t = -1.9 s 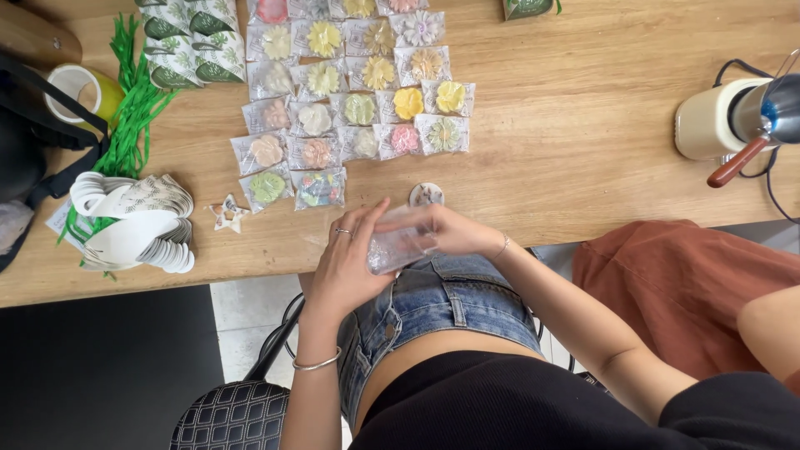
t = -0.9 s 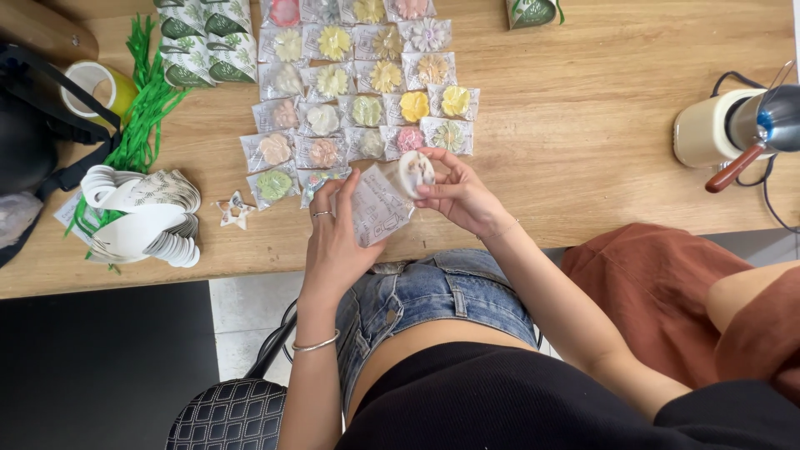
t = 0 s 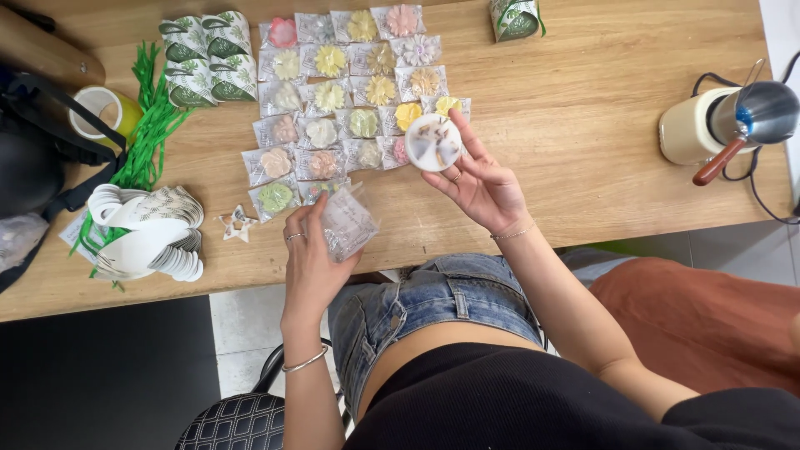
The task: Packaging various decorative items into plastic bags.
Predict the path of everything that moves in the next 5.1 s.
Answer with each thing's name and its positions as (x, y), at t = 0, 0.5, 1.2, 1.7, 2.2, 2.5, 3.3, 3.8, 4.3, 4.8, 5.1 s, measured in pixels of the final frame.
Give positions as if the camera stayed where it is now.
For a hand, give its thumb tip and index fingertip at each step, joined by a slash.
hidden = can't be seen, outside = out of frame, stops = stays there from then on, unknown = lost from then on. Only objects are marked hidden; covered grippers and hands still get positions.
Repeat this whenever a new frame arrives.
round white wax disc with dried flowers: (432, 143) (440, 135) (443, 138) (435, 133) (445, 129) (453, 134) (450, 130) (452, 123) (457, 111) (455, 122) (452, 134)
small printed plastic bag: (349, 222) (355, 221) (377, 216) (387, 211) (391, 204) (391, 205) (394, 208) (393, 209) (392, 214) (401, 213) (401, 219)
left hand: (359, 252)/(321, 195) (367, 250)/(331, 191) (381, 247)/(356, 183) (388, 244)/(366, 181) (392, 236)/(371, 171) (391, 237)/(372, 174) (391, 237)/(377, 176) (392, 241)/(377, 182) (391, 245)/(375, 187) (397, 243)/(383, 187) (398, 247)/(384, 191)
right hand: (467, 155)/(453, 113) (466, 157)/(468, 104) (471, 152)/(471, 123) (472, 139)/(455, 104) (477, 139)/(460, 121) (488, 133)/(469, 128) (473, 145)/(465, 113) (465, 131)/(434, 117) (474, 112)/(445, 113) (465, 127)/(427, 133) (464, 140)/(432, 118)

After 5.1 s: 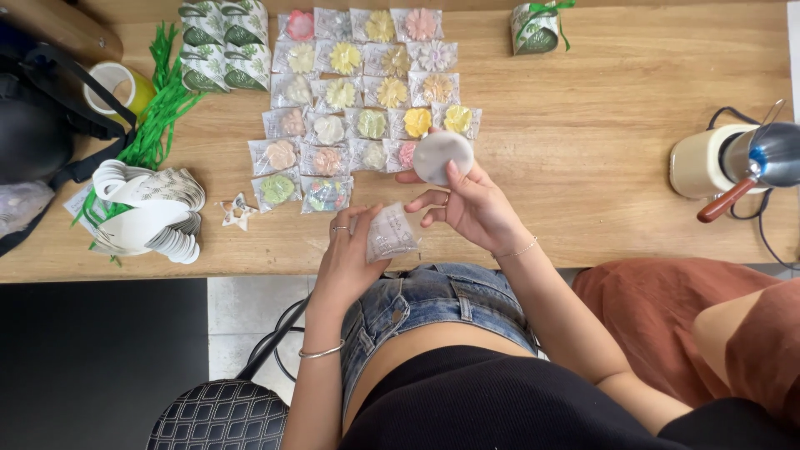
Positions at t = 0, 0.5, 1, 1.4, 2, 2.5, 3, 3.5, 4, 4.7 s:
round white wax disc with dried flowers: (442, 157) (430, 179) (439, 154) (433, 156) (432, 178) (429, 172) (423, 177) (405, 193) (400, 196) (401, 209)
small printed plastic bag: (391, 233) (391, 228) (386, 222) (377, 213) (373, 209) (368, 209) (370, 195) (388, 199) (388, 199) (400, 214)
left hand: (386, 260)/(376, 204) (386, 255)/(378, 200) (383, 249)/(373, 197) (373, 242)/(361, 189) (366, 239)/(357, 183) (363, 240)/(352, 184) (376, 229)/(340, 154) (382, 236)/(361, 165) (410, 232)/(356, 163) (388, 215)/(385, 194)
right hand: (456, 163)/(428, 138) (449, 169)/(423, 134) (451, 159)/(433, 130) (434, 167)/(440, 154) (432, 194)/(416, 188) (423, 184)/(430, 161) (437, 173)/(439, 160) (424, 188)/(423, 185) (431, 189)/(422, 185) (435, 203)/(431, 181)

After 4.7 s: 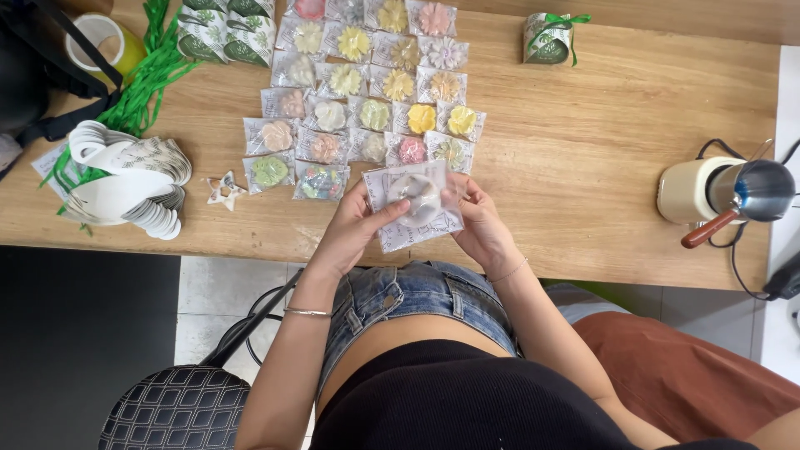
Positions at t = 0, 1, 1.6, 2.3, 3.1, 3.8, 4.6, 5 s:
round white wax disc with dried flowers: (414, 200) (427, 230) (426, 231) (405, 242) (382, 240) (383, 230) (406, 227) (425, 225)
small printed plastic bag: (412, 205) (434, 220) (428, 220) (406, 232) (382, 240) (381, 226) (404, 217) (422, 224)
left hand: (403, 204)/(401, 182) (394, 196)/(410, 193) (415, 213)/(397, 183) (404, 253)/(411, 217) (374, 244)/(373, 234) (376, 229)/(374, 218) (401, 254)/(375, 207) (418, 233)/(411, 211)
right hand: (449, 198)/(446, 176) (479, 187)/(480, 181) (453, 206)/(448, 206) (431, 215)/(422, 211) (422, 228)/(423, 227) (404, 244)/(403, 231) (423, 235)/(416, 226) (433, 235)/(427, 214)

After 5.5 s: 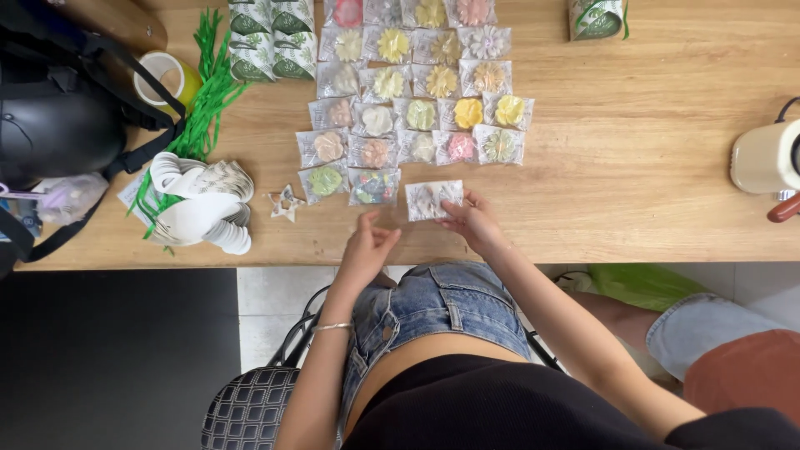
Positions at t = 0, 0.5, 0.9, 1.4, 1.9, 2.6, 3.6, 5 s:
round white wax disc with dried flowers: (432, 200) (429, 184) (439, 183) (423, 188) stops
small printed plastic bag: (434, 200) (429, 184) (439, 183) (423, 188) stops
small printed plastic bag: (135, 195) (135, 195) (135, 195) (135, 195) (132, 199) (151, 240) (374, 228) (436, 207)
left hand: (399, 231)/(374, 210) (335, 262)/(323, 251) (327, 258)/(316, 251) (134, 225)/(135, 221) (150, 200)/(145, 200) (201, 245)/(192, 215) (380, 228)/(323, 164) (420, 265)/(411, 238)
right hand: (446, 203)/(448, 192) (435, 188)/(445, 182) (442, 192)/(472, 184) (360, 229)/(361, 216) (327, 239)/(325, 228) (269, 250)/(250, 189) (423, 225)/(433, 224) (477, 189)/(462, 188)

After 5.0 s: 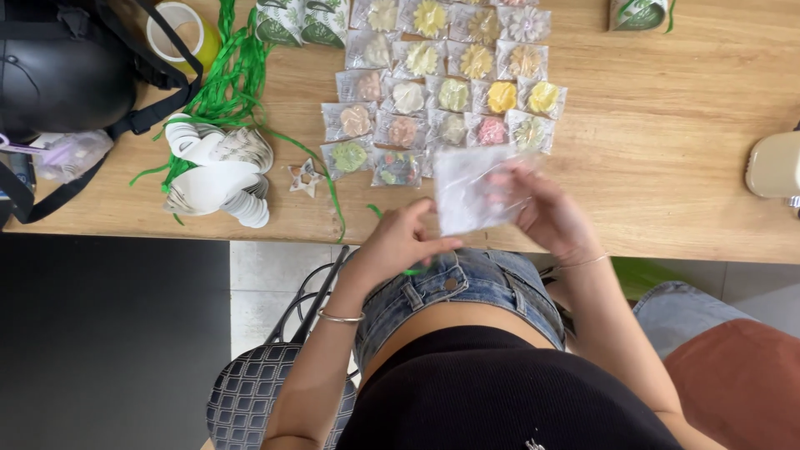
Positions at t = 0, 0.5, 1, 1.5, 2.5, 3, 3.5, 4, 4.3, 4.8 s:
small printed plastic bag: (479, 188) (623, 132) (586, 160) (427, 218) (348, 222) (251, 249) (269, 235) (329, 199) (329, 195) (311, 197)
white star-shaped wax ornament: (305, 177) (305, 177) (305, 177) (305, 177) (305, 177) (310, 181) (300, 181) (415, 110) (457, 94) (434, 98)
green ribbon strand: (378, 214) (204, 157) (186, 138) (188, 174) stops
left hand: (457, 247)/(447, 218) (70, 44)/(81, 55) (89, 64)/(78, 62) (428, 252)/(457, 153) (357, 255)/(334, 189) (277, 264)/(232, 223) (288, 253)/(254, 207) (334, 223)/(315, 167) (334, 219)/(315, 162) (323, 218)/(300, 164)
right hand: (521, 172)/(504, 169) (658, 156)/(649, 139) (623, 182)/(617, 170) (442, 205)/(433, 196) (373, 191)/(361, 201) (334, 192)/(309, 164) (321, 193)/(309, 161) (424, 138)/(431, 95) (510, 93)/(486, 73) (480, 102)/(451, 53)

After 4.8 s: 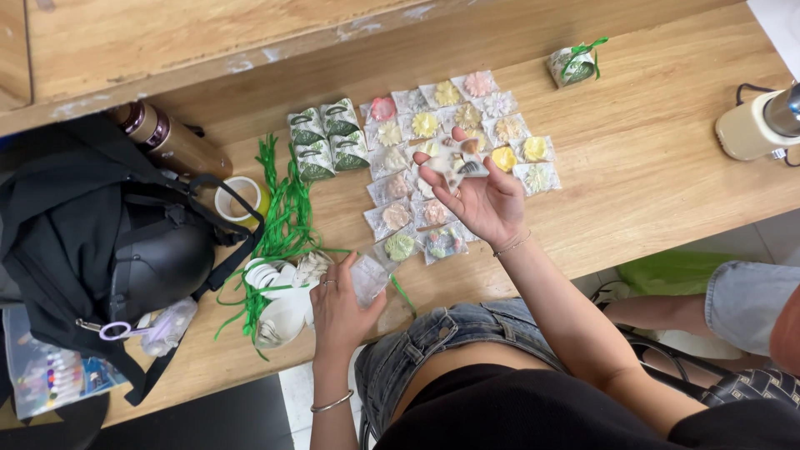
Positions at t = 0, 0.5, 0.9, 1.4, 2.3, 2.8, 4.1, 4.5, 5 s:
white star-shaped wax ornament: (455, 162) (461, 169) (457, 197) (441, 203) (455, 194) (463, 197) (443, 209) (436, 206) (431, 210)
right hand: (491, 155)/(455, 129) (495, 158)/(449, 165) (473, 183)/(435, 199) (465, 191)/(440, 189) (470, 173)/(428, 169) (489, 174)/(430, 168) (465, 188)/(437, 183) (467, 188)/(445, 178) (461, 198)/(452, 197)

